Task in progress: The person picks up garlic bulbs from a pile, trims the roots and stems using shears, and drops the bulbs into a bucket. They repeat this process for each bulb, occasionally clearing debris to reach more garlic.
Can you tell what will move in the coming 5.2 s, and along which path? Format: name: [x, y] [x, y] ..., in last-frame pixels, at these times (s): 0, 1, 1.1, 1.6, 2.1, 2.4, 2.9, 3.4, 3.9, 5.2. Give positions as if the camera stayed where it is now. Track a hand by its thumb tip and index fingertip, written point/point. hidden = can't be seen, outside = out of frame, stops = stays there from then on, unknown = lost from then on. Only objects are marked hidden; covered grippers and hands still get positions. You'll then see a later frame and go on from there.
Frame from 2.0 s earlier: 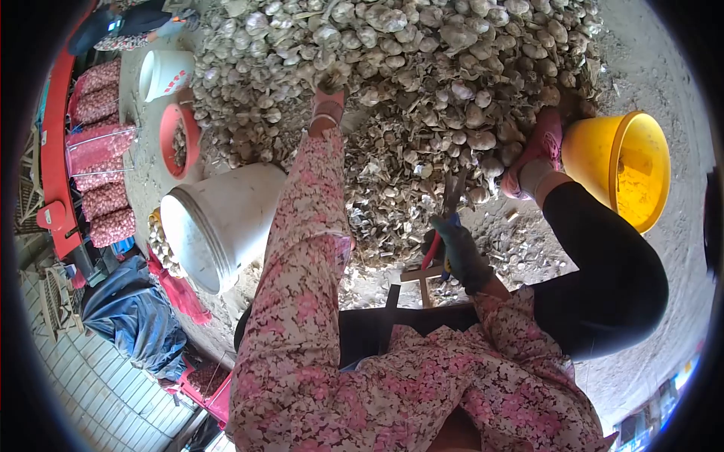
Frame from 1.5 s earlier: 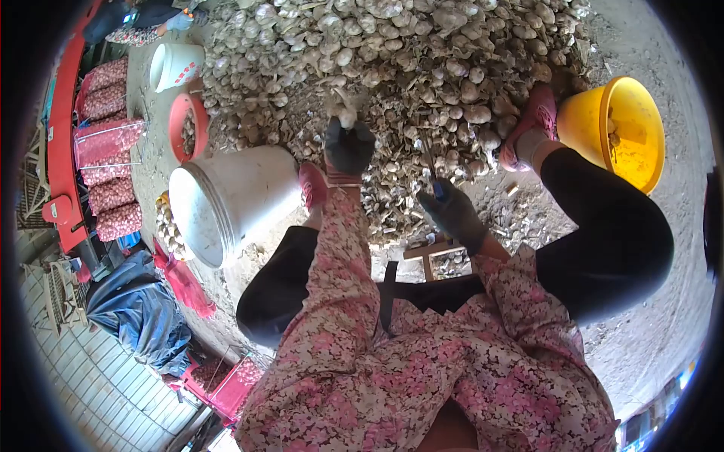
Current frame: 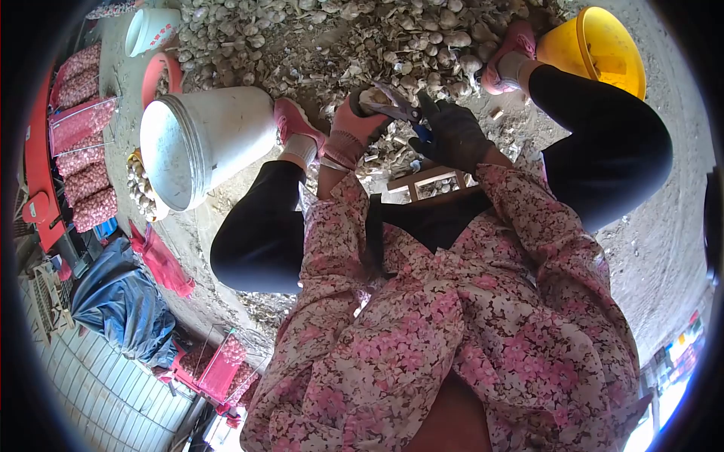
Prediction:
shears with red and blue handles: [409, 114] [437, 114] [437, 98] [483, 93] [474, 74] [446, 82] [433, 110] [436, 102] [431, 108] [445, 96]
garlic bulb: [372, 101] [224, 122] [170, 159] hidden hidden hidden hidden hidden hidden hidden
garlic bulb: hidden hidden hidden [423, 52] [414, 46] [414, 49] [395, 87] [378, 81] [391, 87] hidden
left hand: [384, 113]/[372, 94] [252, 110]/[237, 107] [234, 111]/[221, 108] [433, 59]/[418, 47] [423, 58]/[418, 49] [417, 64]/[409, 36] [403, 106]/[398, 71] [390, 83]/[389, 71] [373, 94]/[389, 84] [377, 94]/[369, 87]
right hand: [419, 142]/[426, 96] [424, 125]/[434, 129] [424, 113]/[430, 129] [469, 89]/[459, 99] [457, 77]/[458, 85] [440, 100]/[452, 75] [432, 128]/[445, 94] [425, 118]/[431, 101] [439, 127]/[446, 91] [445, 73]/[440, 86]

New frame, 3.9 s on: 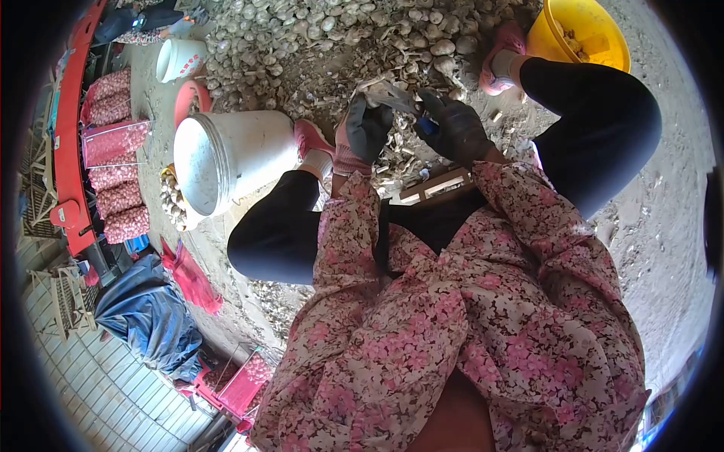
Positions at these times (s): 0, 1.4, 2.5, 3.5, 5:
shears with red and blue handles: [413, 108] [439, 104] [409, 108] [449, 113] [449, 86]
garlic bulb: hidden hidden [369, 96] [273, 123] hidden
left hand: [360, 101]/[372, 92] [375, 107]/[368, 102] [388, 107]/[358, 82] [265, 132]/[267, 116] [398, 83]/[398, 76]
right hand: [422, 124]/[424, 92] [436, 82]/[434, 95] [414, 128]/[423, 90] [448, 127]/[464, 129] [442, 104]/[449, 101]

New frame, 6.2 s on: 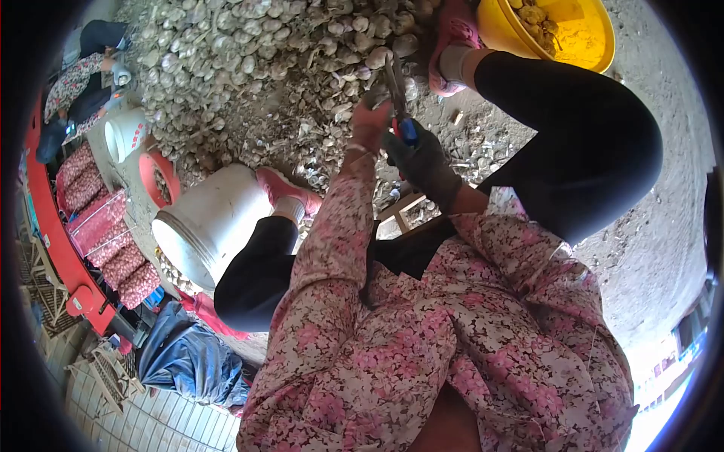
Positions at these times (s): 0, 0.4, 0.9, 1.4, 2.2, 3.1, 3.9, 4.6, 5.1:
shears with red and blue handles: [402, 113] [405, 101] [375, 155] [382, 145] [388, 169] [416, 112] [360, 144] [364, 164] [386, 133]
garlic bulb: hidden hidden hidden [353, 185] [309, 213] hidden hidden hidden hidden
garlic bulb: hidden [381, 74] [330, 143] [345, 159] [289, 189] hidden hidden hidden hidden
large pinkish garlic bulb: [378, 56] [378, 56] [378, 56] [378, 56] [378, 56] [382, 55] [306, 119] [319, 160] [341, 167]
left hand: [388, 99]/[381, 88] [395, 87]/[391, 78] [347, 158]/[320, 129] [342, 168]/[344, 154] [277, 204]/[288, 173] [389, 65]/[356, 52] [328, 136]/[304, 110] [345, 174]/[305, 150] [340, 185]/[338, 160]
right hand: [386, 137]/[390, 137] [391, 127]/[405, 102] [382, 174]/[389, 147] [389, 157]/[395, 151] [377, 191]/[386, 195] [392, 122]/[393, 127] [368, 168]/[380, 136] [378, 177]/[378, 163] [390, 146]/[396, 139]

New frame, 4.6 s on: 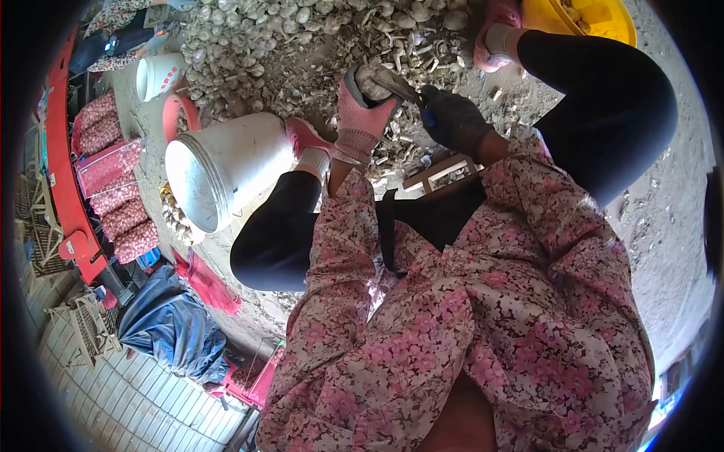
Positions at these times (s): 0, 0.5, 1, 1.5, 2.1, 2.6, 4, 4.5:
shears with red and blue handles: [414, 97] [435, 80] [408, 107] [399, 116] [394, 123] [413, 116] [438, 51] [432, 38]
large pinkish garlic bulb: [372, 81] [394, 89] [356, 100] [357, 101] [335, 122] [190, 196] hidden hidden
left hand: [396, 98]/[361, 68] [393, 100]/[392, 82] [335, 97]/[353, 80] [363, 111]/[347, 89] [320, 118]/[325, 125] [179, 206]/[182, 191] outside [379, 17]/[376, 11]
right hand: [426, 112]/[427, 99] [438, 92]/[444, 89] [406, 131]/[408, 105] [395, 135]/[403, 130] [393, 139]/[398, 138] [404, 131]/[407, 142] [422, 61]/[421, 74] [432, 59]/[450, 31]

